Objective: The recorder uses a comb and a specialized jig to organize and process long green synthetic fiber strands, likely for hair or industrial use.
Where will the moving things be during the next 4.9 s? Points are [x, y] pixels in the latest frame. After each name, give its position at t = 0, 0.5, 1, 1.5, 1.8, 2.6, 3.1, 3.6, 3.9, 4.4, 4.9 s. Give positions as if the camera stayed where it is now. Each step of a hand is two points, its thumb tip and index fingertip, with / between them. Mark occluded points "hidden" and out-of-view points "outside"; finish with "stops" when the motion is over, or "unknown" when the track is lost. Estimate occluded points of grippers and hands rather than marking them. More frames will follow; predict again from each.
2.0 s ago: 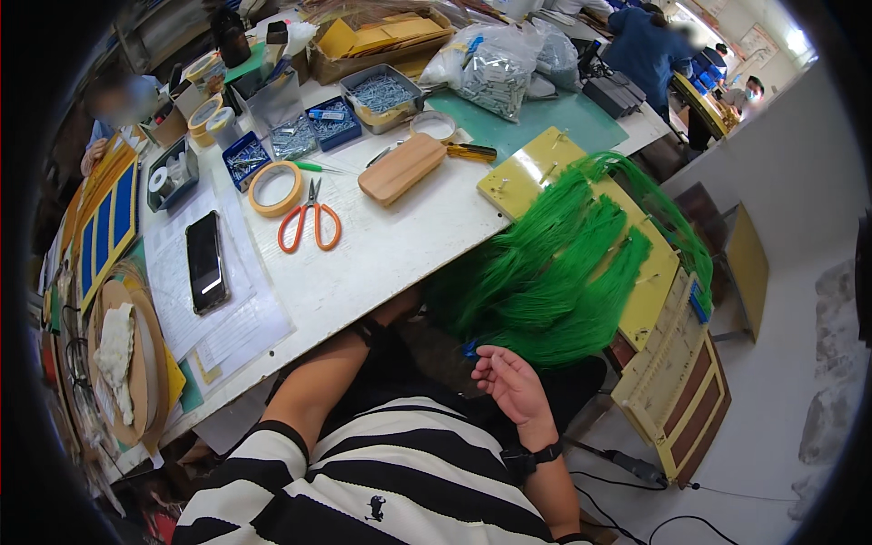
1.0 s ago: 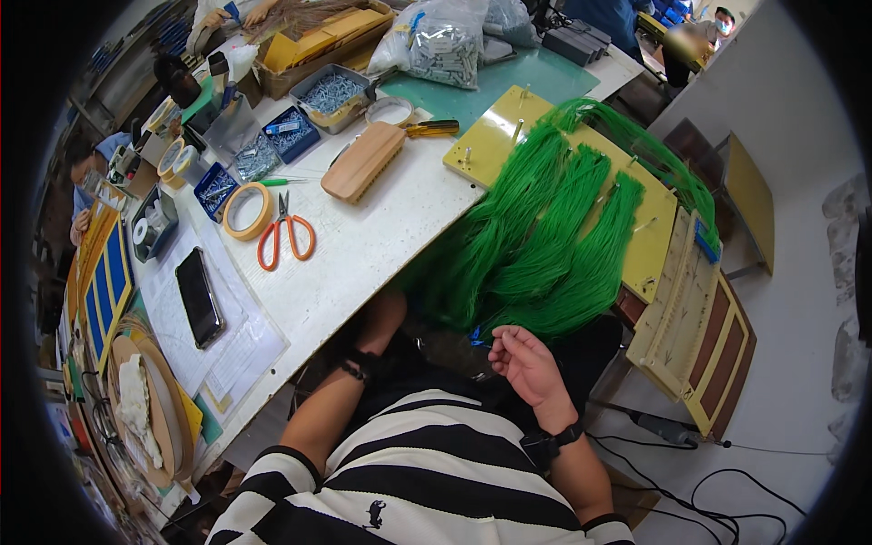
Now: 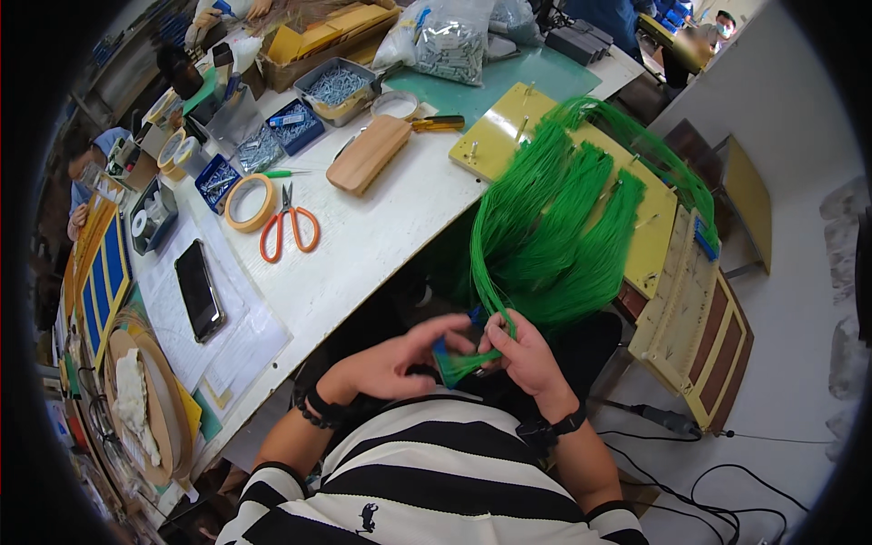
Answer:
green strand bundle with blue comb end: [481, 266] [610, 263] [841, 184] [841, 173] [832, 194] [809, 213] [641, 207] [671, 163] [646, 141] stops
left hand: [439, 380]/[469, 337] [636, 445]/[683, 390] unknown
right hand: [493, 328]/[486, 327] [685, 408]/[661, 339] unknown

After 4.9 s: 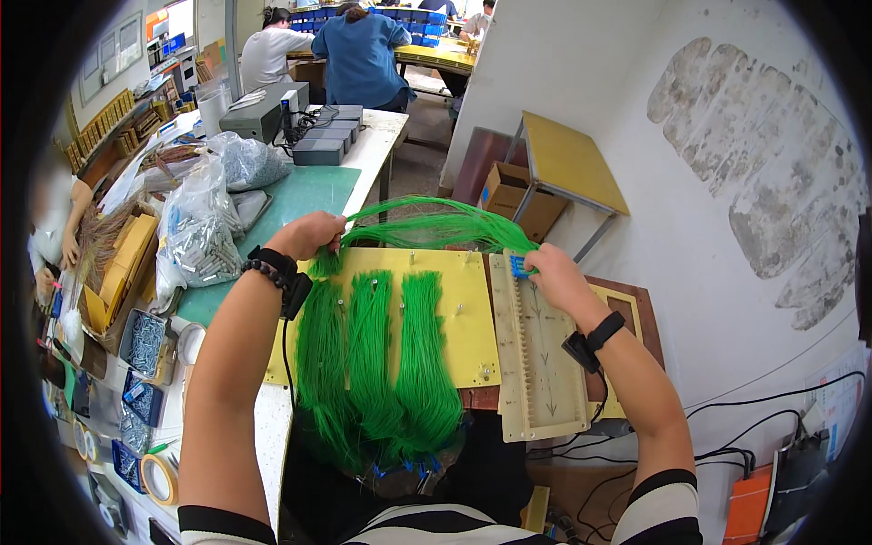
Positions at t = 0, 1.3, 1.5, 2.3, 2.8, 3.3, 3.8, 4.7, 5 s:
green strand bundle with blue comb end: [429, 203] [426, 228] [425, 224] [431, 220] stops
green strand bundle with blue comb end: hidden hidden hidden hidden [344, 440] [377, 449] [376, 492] [423, 490] outside
left hand: [345, 223]/[339, 238] [333, 255]/[309, 253] [320, 306]/[296, 313] [272, 379]/[277, 363] [339, 481]/[330, 461] [340, 465]/[325, 443] [347, 528]/[316, 491] [512, 505]/[500, 488] outside
right hand: [534, 280]/[532, 269] [536, 274]/[534, 262] [533, 272]/[531, 261] [329, 475]/[330, 446] [382, 443]/[380, 463] [399, 450]/[399, 466] [414, 456]/[411, 438] [548, 461]/[534, 436] [729, 512]/[699, 460]

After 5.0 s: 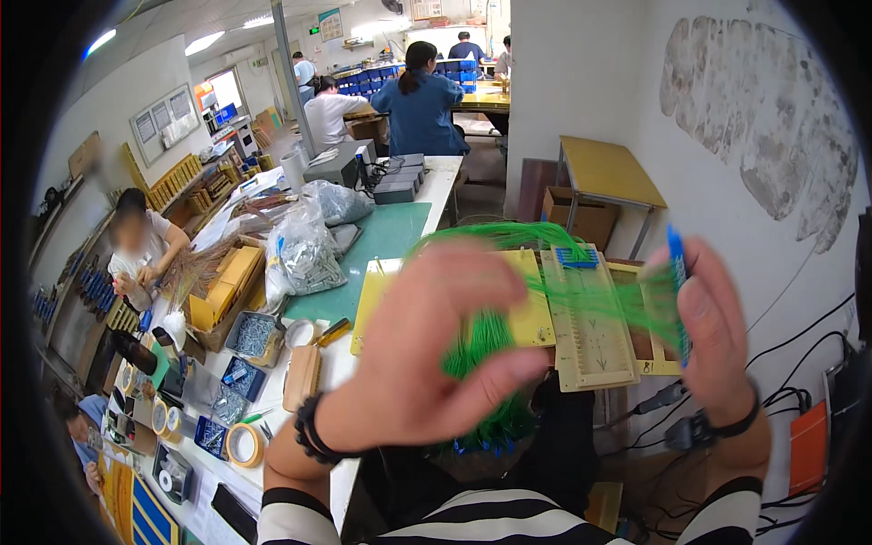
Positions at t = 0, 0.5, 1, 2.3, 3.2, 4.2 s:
green strand bundle with blue comb end: [579, 294] [500, 157] [503, 261] [492, 241] [486, 224] [486, 224]
left hand: [540, 360]/[522, 285] [459, 171]/[469, 209] [432, 237]/[425, 249] [416, 245]/[408, 260] [392, 322]/[387, 303] [476, 424]/[478, 414]
right hand: [672, 294]/[639, 273] [591, 86]/[570, 76] [648, 274]/[642, 283] [579, 275]/[578, 262] [578, 374]/[563, 341] [519, 456]/[515, 444]

